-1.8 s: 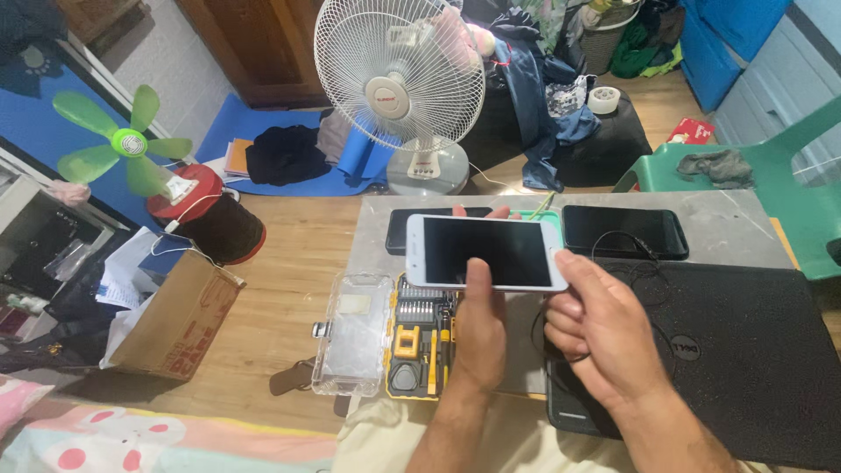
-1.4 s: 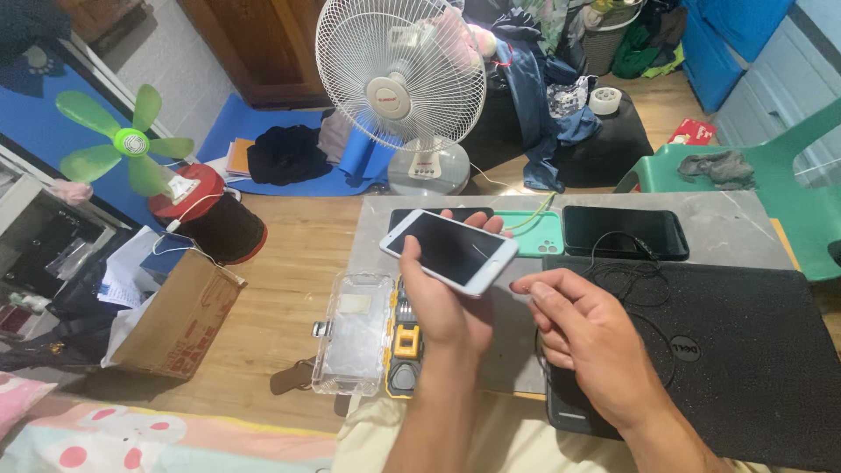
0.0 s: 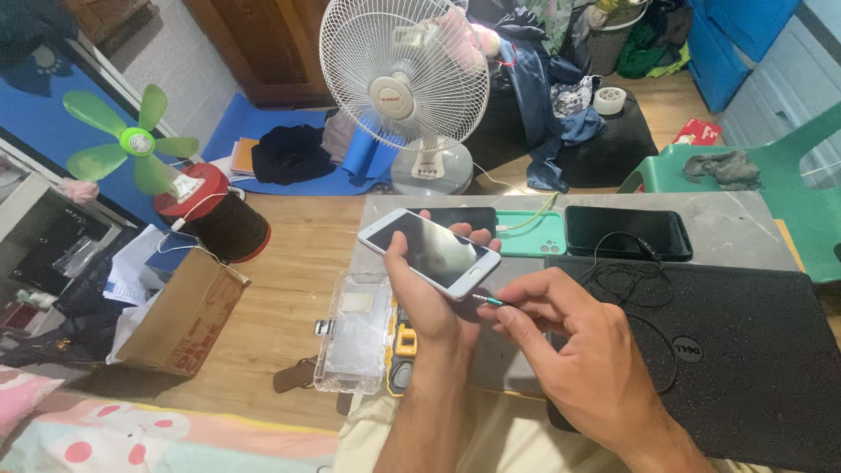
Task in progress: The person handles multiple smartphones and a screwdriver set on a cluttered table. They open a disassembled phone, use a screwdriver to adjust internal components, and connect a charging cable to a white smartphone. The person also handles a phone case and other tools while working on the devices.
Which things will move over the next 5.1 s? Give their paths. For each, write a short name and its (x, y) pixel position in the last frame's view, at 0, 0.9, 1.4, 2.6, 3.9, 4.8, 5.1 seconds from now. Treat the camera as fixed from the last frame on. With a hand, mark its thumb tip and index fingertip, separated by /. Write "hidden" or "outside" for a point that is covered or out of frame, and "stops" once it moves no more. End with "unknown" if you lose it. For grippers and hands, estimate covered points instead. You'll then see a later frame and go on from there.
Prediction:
white smartphone: (430, 252) (432, 256) (440, 260) (459, 246) (486, 238) (475, 249) (473, 251)
left hand: (396, 240)/(429, 214) (407, 241)/(422, 209) (415, 245)/(429, 208) (440, 235)/(493, 221) (472, 252)/(476, 221) (470, 262)/(478, 226) (468, 262)/(478, 228)
right hand: (506, 314)/(507, 301) (516, 332)/(521, 307) (519, 330)/(522, 316) (499, 310)/(505, 238) (511, 303)/(529, 258) (505, 316)/(511, 272) (504, 316)/(510, 272)

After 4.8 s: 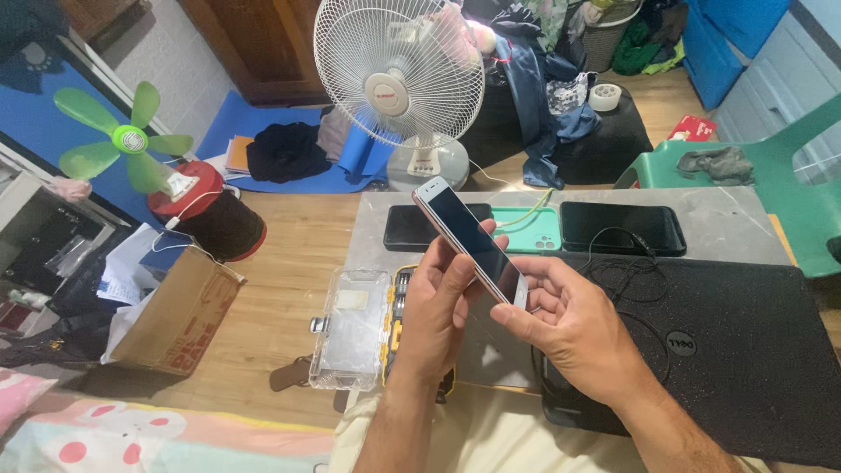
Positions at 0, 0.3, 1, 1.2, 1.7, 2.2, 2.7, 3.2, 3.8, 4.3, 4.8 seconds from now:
white smartphone: (470, 244) (469, 246) (483, 237) (524, 237) (543, 248) (533, 252) (479, 273) (444, 249) (448, 261) (495, 309) (470, 293)
black wired earphones: (627, 280) (626, 280) (583, 341) stops
left hand: (465, 256)/(473, 222) (463, 257)/(473, 223) (437, 235)/(501, 214) (474, 220)/(546, 221) (501, 225)/(569, 233) (502, 278)/(519, 284) (486, 298)/(493, 307) (457, 276)/(469, 285) (385, 302)/(382, 283) (485, 360)/(482, 265) (463, 336)/(459, 255)
right hand: (500, 311)/(507, 267) (500, 311)/(506, 267) (506, 295)/(539, 245) (583, 197)/(556, 182) (599, 173)/(561, 195) (542, 171)/(525, 200) (442, 218)/(434, 222) (464, 300)/(464, 216) (471, 307)/(469, 230) (537, 356)/(497, 269) (548, 308)/(537, 252)

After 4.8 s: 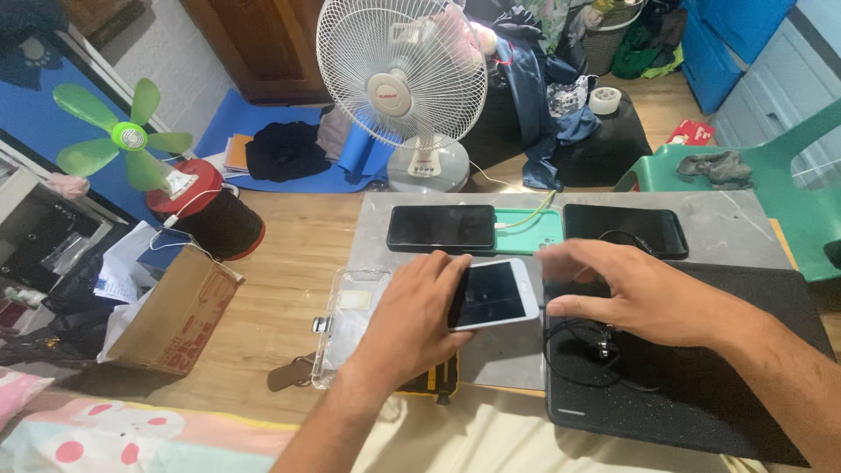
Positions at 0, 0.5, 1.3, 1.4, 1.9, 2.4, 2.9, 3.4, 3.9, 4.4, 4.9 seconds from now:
white smartphone: (476, 294) (453, 267) (520, 294) (534, 296) (508, 292) (504, 293) (516, 288) (586, 298) (590, 303) (553, 296) (532, 290)
black wired earphones: (601, 344) (601, 344) (655, 316) (668, 316) (638, 305) (616, 318) (664, 326) (708, 333) (701, 333) (673, 333) (649, 331)
left hand: (468, 337)/(466, 256) (452, 311)/(438, 233) (512, 333)/(506, 255) (525, 336)/(519, 261) (500, 329)/(506, 258) (497, 325)/(507, 257) (500, 325)/(516, 252) (574, 351)/(578, 256) (587, 356)/(582, 270) (550, 348)/(546, 263) (528, 341)/(525, 259)
right hand: (554, 310)/(542, 254) (611, 370)/(596, 288) (717, 292)/(717, 282) (734, 285)/(740, 276) (684, 309)/(689, 285) (609, 301)/(609, 284) (654, 311)/(664, 302) (718, 288)/(730, 280) (714, 282)/(731, 277) (690, 334)/(703, 274) (650, 334)/(671, 317)

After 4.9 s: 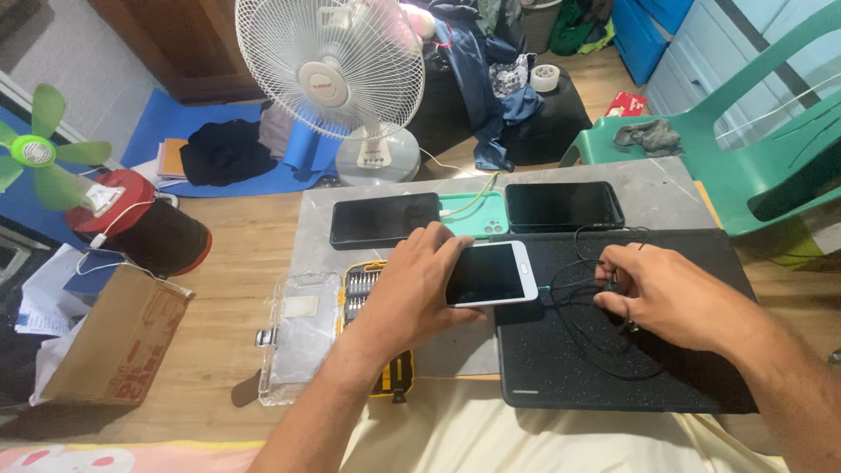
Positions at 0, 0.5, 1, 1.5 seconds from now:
white smartphone: (478, 273) (408, 246) (308, 244) (301, 280)
black wired earphones: (594, 300) (538, 267) (420, 245) (409, 263)
left hand: (478, 323)/(469, 243) (408, 297)/(393, 209) (318, 293)/(287, 214) (319, 317)/(278, 263)
right hand: (594, 302)/(612, 284) (532, 253)/(546, 233) (406, 221)/(418, 188) (406, 237)/(407, 213)

